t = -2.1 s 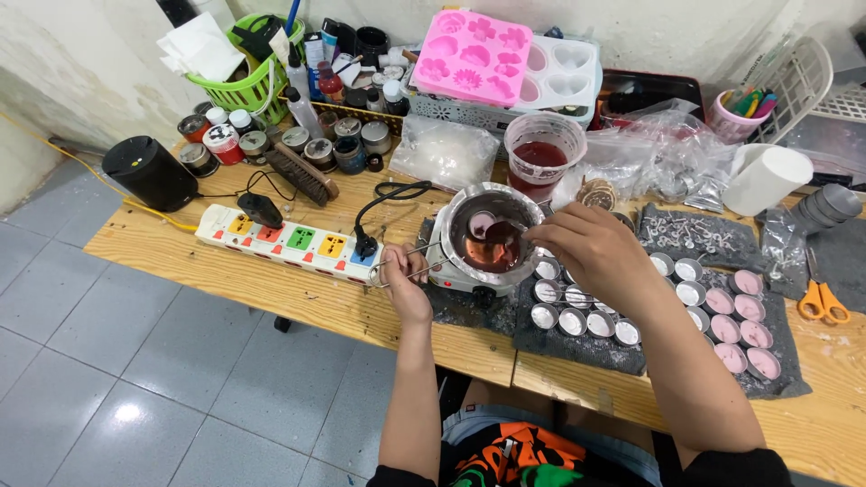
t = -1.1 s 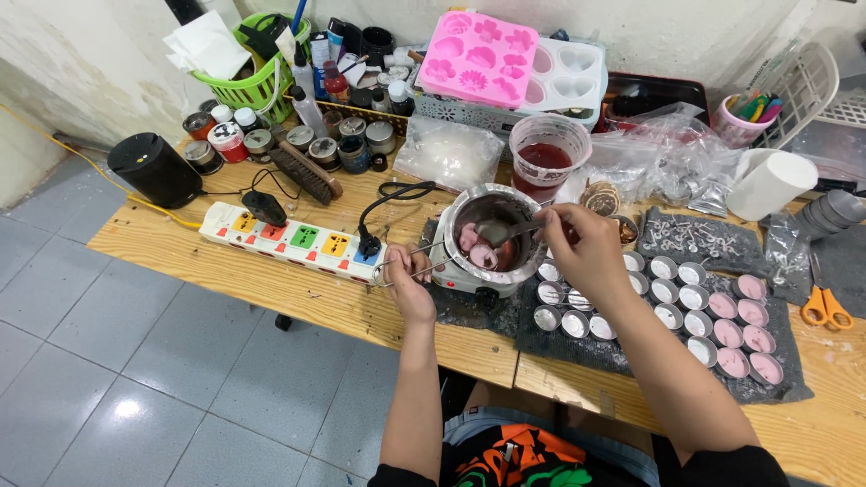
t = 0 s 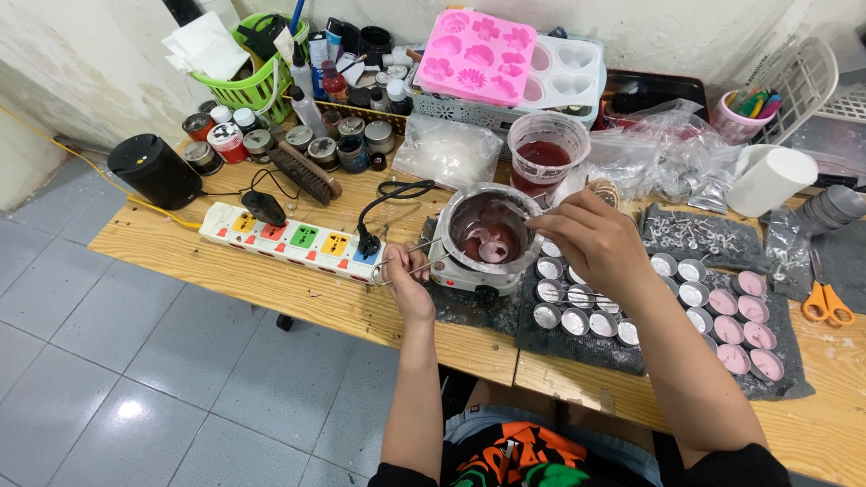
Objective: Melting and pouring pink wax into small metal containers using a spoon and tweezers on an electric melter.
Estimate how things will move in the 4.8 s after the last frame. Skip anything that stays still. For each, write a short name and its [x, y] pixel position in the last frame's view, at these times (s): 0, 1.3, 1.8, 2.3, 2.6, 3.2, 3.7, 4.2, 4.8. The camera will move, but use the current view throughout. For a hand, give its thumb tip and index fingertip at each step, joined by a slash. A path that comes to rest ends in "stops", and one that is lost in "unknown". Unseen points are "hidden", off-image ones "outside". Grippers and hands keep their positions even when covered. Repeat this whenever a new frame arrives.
metal spoon: [509, 216] [507, 253] [512, 223] [511, 241] [496, 225] [485, 228] [486, 235] [499, 241] [489, 231]
right hand: [545, 237]/[532, 224] [542, 252]/[535, 245] [539, 234]/[537, 229] [533, 237]/[533, 234] [520, 241]/[519, 234] [495, 241]/[496, 231] [507, 233]/[505, 225] [518, 237]/[513, 231] [518, 237]/[511, 227]

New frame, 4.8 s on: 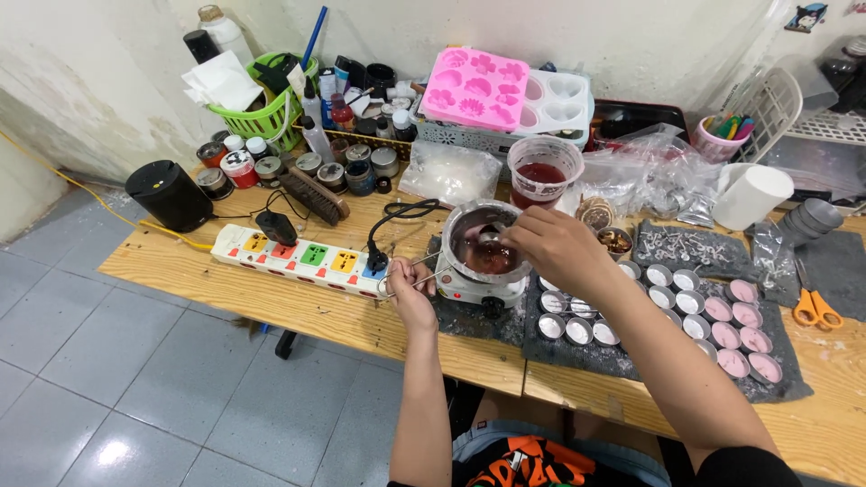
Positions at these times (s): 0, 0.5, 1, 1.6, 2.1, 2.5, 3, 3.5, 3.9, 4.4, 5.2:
metal spoon: [491, 242] [507, 255] [506, 244] [503, 256] [507, 250] [502, 242] [503, 255] [512, 258] [515, 257] [505, 254] [521, 236]
right hand: [518, 248]/[511, 238] [532, 249]/[531, 245] [528, 245]/[527, 241] [526, 252]/[525, 246] [528, 249]/[526, 243] [528, 250]/[526, 245] [531, 258]/[523, 248] [534, 258]/[533, 251] [534, 255]/[532, 249] [519, 254]/[522, 247] [545, 232]/[546, 232]

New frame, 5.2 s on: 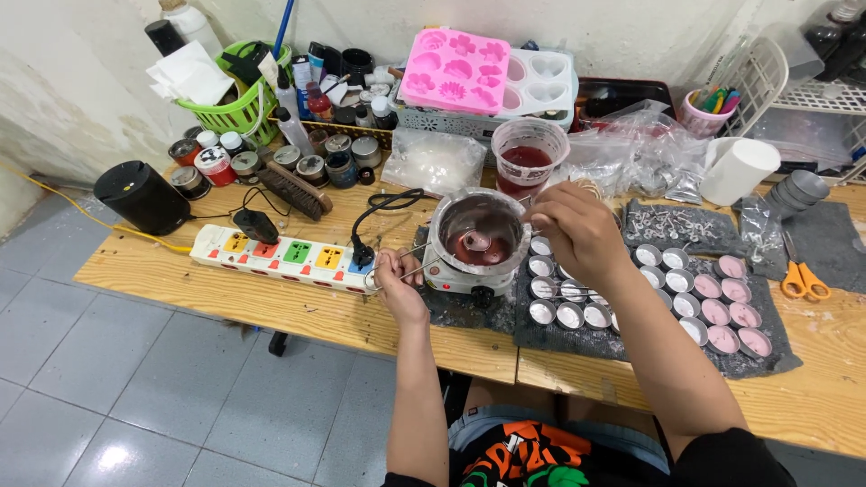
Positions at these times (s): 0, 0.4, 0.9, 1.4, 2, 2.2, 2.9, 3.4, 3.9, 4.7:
metal spoon: [503, 223] [511, 237] [517, 223] [502, 226] [485, 233] [480, 230] [501, 249] [512, 235] [493, 243] [513, 241]
right hand: [528, 219]/[529, 218] [538, 216]/[533, 224] [571, 189]/[553, 202] [525, 222]/[525, 221] [493, 243]/[500, 237] [492, 233]/[496, 226] [526, 274]/[525, 262] [553, 244]/[550, 243] [514, 251]/[514, 243] [543, 219]/[538, 227]

